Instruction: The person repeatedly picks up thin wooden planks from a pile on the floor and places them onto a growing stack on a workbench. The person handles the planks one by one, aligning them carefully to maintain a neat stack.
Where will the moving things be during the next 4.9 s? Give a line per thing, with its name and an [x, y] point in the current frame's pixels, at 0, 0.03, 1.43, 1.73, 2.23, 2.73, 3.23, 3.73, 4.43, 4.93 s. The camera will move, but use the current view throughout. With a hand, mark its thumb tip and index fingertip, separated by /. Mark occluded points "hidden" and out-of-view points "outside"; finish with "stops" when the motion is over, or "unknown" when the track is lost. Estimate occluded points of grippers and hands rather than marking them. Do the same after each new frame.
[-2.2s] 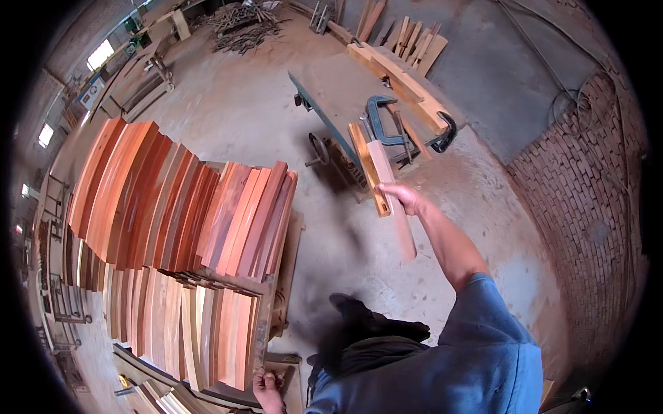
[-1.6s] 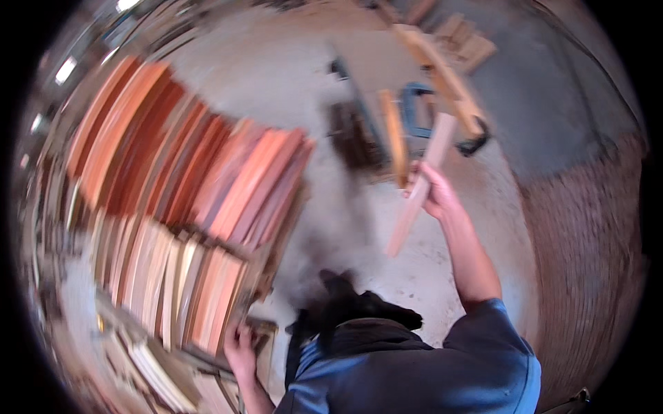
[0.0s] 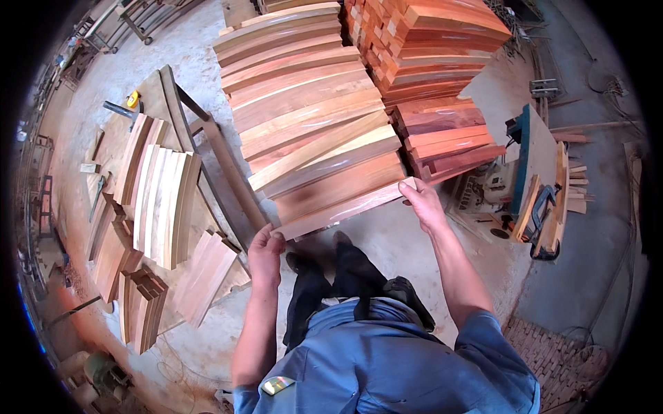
pinkish-brown wooden plank: [342, 210] [343, 208] [373, 197] [376, 199] [385, 199] [391, 206] [413, 211] [403, 216] stops
gray-brown wooden plank: [334, 168] [334, 168] [338, 165] [336, 173] [312, 188] [343, 186] [382, 217] [375, 220] [370, 220] [368, 218]
left hand: [278, 234]/[275, 224] [277, 232]/[274, 223] [317, 180]/[314, 166] [319, 188]/[317, 175] [296, 210]/[305, 217] [331, 239]/[321, 226] [286, 223]/[267, 211] [290, 222]/[279, 218] [293, 210]/[291, 205] [279, 244]/[268, 223]
right hand: [401, 184]/[400, 182] [400, 182]/[399, 180] [382, 184]/[373, 182] [385, 188]/[375, 185] [398, 181]/[387, 182] [400, 187]/[387, 193] [420, 204]/[404, 197] [404, 207]/[394, 201] [402, 205]/[392, 199] [413, 199]/[395, 192]

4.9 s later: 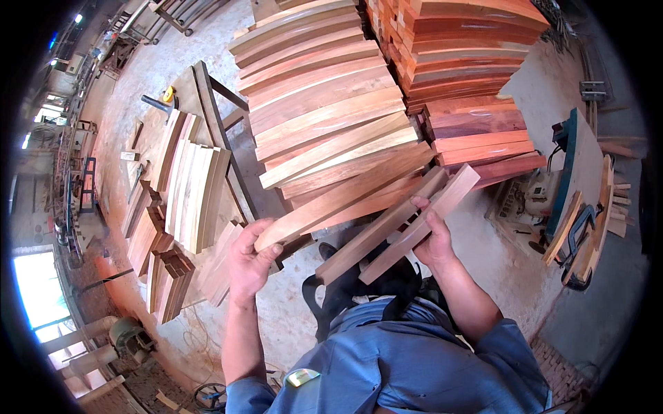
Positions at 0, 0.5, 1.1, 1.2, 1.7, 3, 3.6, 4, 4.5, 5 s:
pinkish-brown wooden plank: [420, 224] [417, 171] [354, 180] [319, 194] [226, 245] [239, 251] [258, 245] [292, 231] [359, 219] [419, 208]
gray-brown wooden plank: [381, 226] [350, 206] [286, 227] [262, 232] [199, 261] [146, 296] [148, 291] [155, 285] stops
orange-tan wooden plank: [344, 197] [329, 202] [256, 231] [234, 240] [182, 268] [138, 292] [141, 285] [148, 281] stops
golden wooden plank: [334, 149] [334, 149] [334, 149] [334, 149] [334, 149] [334, 149] [334, 149] [334, 149] [334, 149] [320, 143]
left hand: [281, 246]/[273, 225] [285, 268]/[273, 251] [287, 311]/[263, 291] [279, 302]/[248, 275] [233, 300]/[205, 281] [170, 301]/[148, 283] [165, 300]/[151, 280] [165, 303]/[150, 278] [162, 276]/[145, 254] [270, 154]/[268, 152]
right hand: [430, 212]/[414, 201] [410, 163]/[388, 149] [343, 196]/[310, 175] [307, 213]/[282, 189] [221, 266]/[215, 246] [232, 235]/[229, 223] [252, 227]/[251, 216] [283, 216]/[289, 204] [371, 192]/[365, 196] [421, 189]/[417, 188]

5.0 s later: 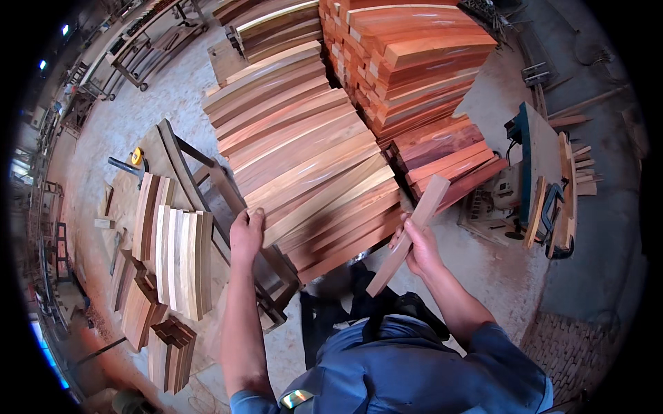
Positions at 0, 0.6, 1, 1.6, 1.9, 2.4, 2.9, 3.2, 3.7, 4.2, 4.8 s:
pinkish-brown wooden plank: [408, 235] [399, 214] [365, 213] [390, 215] [401, 212] [401, 214] [407, 211] [404, 211] [378, 213] [365, 201] [346, 211]
golden wooden plank: [321, 199] [331, 194] [327, 183] [364, 202] [378, 199] [380, 200] [387, 197] [383, 196] [349, 206] [334, 217] [330, 218]
brown plank with white streak: [311, 180] [311, 180] [311, 180] [311, 180] [311, 180] [319, 189] [305, 190] [267, 194] [282, 210] [299, 213] [310, 214]
left hand: [259, 211]/[254, 209] [258, 223]/[248, 216] [266, 245]/[258, 226] [305, 263]/[291, 242] [283, 232]/[275, 210] [255, 215]/[257, 220] [231, 216]/[234, 212] [176, 219]/[184, 214] [251, 277]/[275, 277] [293, 283]/[305, 277] [324, 276]/[318, 267]
right hand: [407, 219]/[403, 218] [395, 201]/[388, 199] [366, 195]/[347, 193] [396, 207]/[376, 196] [406, 206]/[389, 192] [407, 206]/[391, 196] [411, 206]/[394, 194] [404, 210]/[390, 193] [369, 222]/[354, 203] [363, 199]/[338, 204] [335, 210]/[325, 203]

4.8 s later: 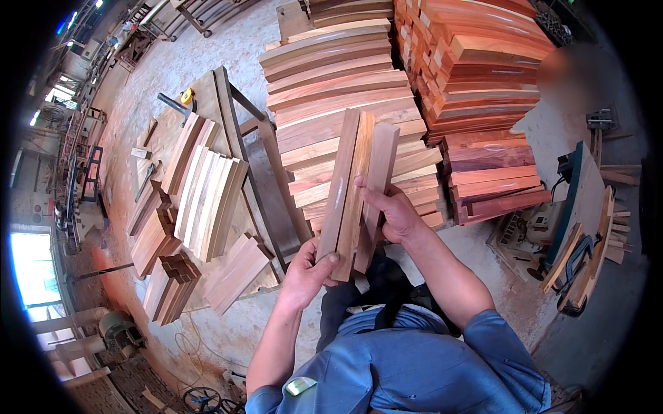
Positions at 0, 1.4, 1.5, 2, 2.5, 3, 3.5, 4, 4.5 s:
pinkish-brown wooden plank: [376, 195] [286, 236] [274, 241] [232, 249] [235, 260] [319, 258] [384, 251] [405, 250] [419, 233]
golden wooden plank: [354, 197] [280, 236] [268, 240] [219, 252] [223, 235] [260, 227] [276, 219] [366, 182] [355, 179]
brown plank with white streak: [339, 188] [169, 302] [168, 302] stops
left hand: [336, 254]/[333, 243] [170, 312]/[163, 304] [168, 312]/[162, 304] [170, 309]/[158, 302] [228, 292]/[227, 275] [240, 279]/[228, 263] [248, 269]/[240, 252] [319, 239]/[323, 216] [302, 221]/[300, 199]
right hand: [364, 191]/[357, 181] [284, 236]/[273, 221] [267, 243]/[262, 226] [223, 252]/[220, 241] [226, 246]/[224, 237] [336, 228]/[326, 234] [421, 230]/[400, 233] [426, 232]/[415, 232] [440, 215]/[428, 213]

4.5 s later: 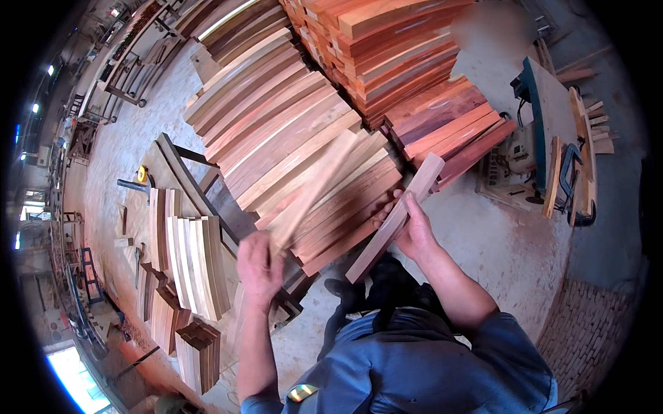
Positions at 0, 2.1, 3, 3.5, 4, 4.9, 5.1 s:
pinkish-brown wooden plank: [396, 217] [368, 222] [330, 269] [331, 272] [354, 255] [423, 217] [424, 208]
golden wooden plank: [311, 194] [255, 149] stops
pale yellow wooden plank: hidden [252, 311] [253, 330] [241, 316] [243, 306] [237, 320] [237, 320]
left hand: [280, 252]/[269, 233] [264, 333]/[265, 316] [259, 349]/[258, 334] [249, 331]/[230, 321] [247, 332]/[230, 319] [315, 282]/[300, 268] [316, 275]/[303, 263]
right hand: [409, 192]/[397, 195] [370, 204]/[353, 197] [326, 257]/[319, 248] [327, 263]/[321, 251] [352, 247]/[348, 234] [411, 217]/[413, 207] [412, 206]/[414, 203]

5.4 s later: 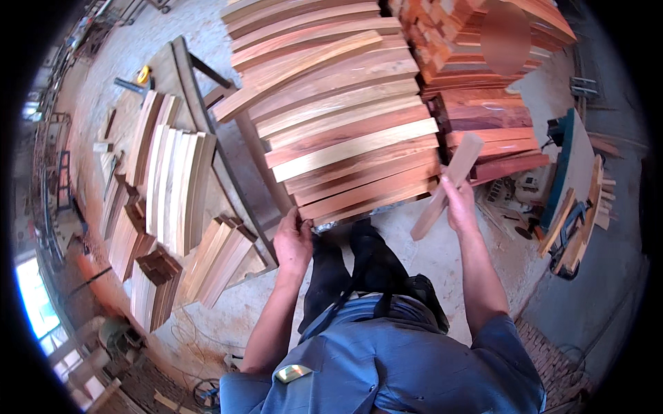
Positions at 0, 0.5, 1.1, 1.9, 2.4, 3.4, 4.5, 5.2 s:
pinkish-brown wooden plank: [448, 185] [443, 173] [442, 183] [423, 211] [370, 249] [346, 274] [441, 194] [434, 190]
salmon-orange wooden plank: [368, 193] [374, 183] [383, 189] [258, 240] [118, 258] [121, 237] [121, 247] [121, 247]
left hand: [307, 222]/[300, 209] [312, 212]/[308, 204] [336, 217]/[324, 195] [239, 270]/[225, 249] [122, 274]/[110, 261] [122, 252]/[114, 237] [317, 225]/[307, 209] [320, 223]/[315, 202]
right hand: [442, 177]/[440, 172] [439, 165]/[437, 159] [441, 166]/[440, 165] [423, 197]/[419, 188] [362, 240]/[370, 228] [338, 264]/[349, 255] [429, 184]/[435, 180] [422, 185]/[427, 180]

